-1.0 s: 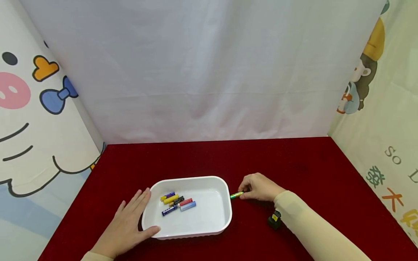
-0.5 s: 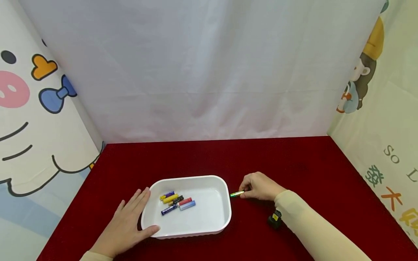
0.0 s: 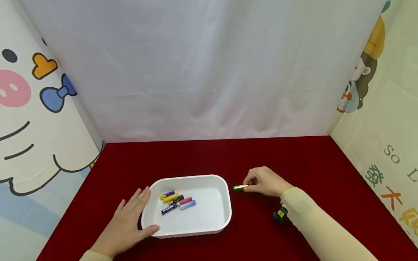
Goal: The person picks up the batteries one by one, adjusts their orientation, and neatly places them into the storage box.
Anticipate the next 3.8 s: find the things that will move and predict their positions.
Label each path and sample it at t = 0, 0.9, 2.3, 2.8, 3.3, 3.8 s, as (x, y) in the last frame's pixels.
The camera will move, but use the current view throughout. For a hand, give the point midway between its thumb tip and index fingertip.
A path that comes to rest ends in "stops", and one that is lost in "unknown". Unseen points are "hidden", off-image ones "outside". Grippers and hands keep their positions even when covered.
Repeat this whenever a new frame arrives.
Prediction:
green and yellow battery: (241, 187) (223, 178) (191, 208) stops
right hand: (240, 186) (224, 179) (196, 201) (197, 200) (178, 198) (167, 207)

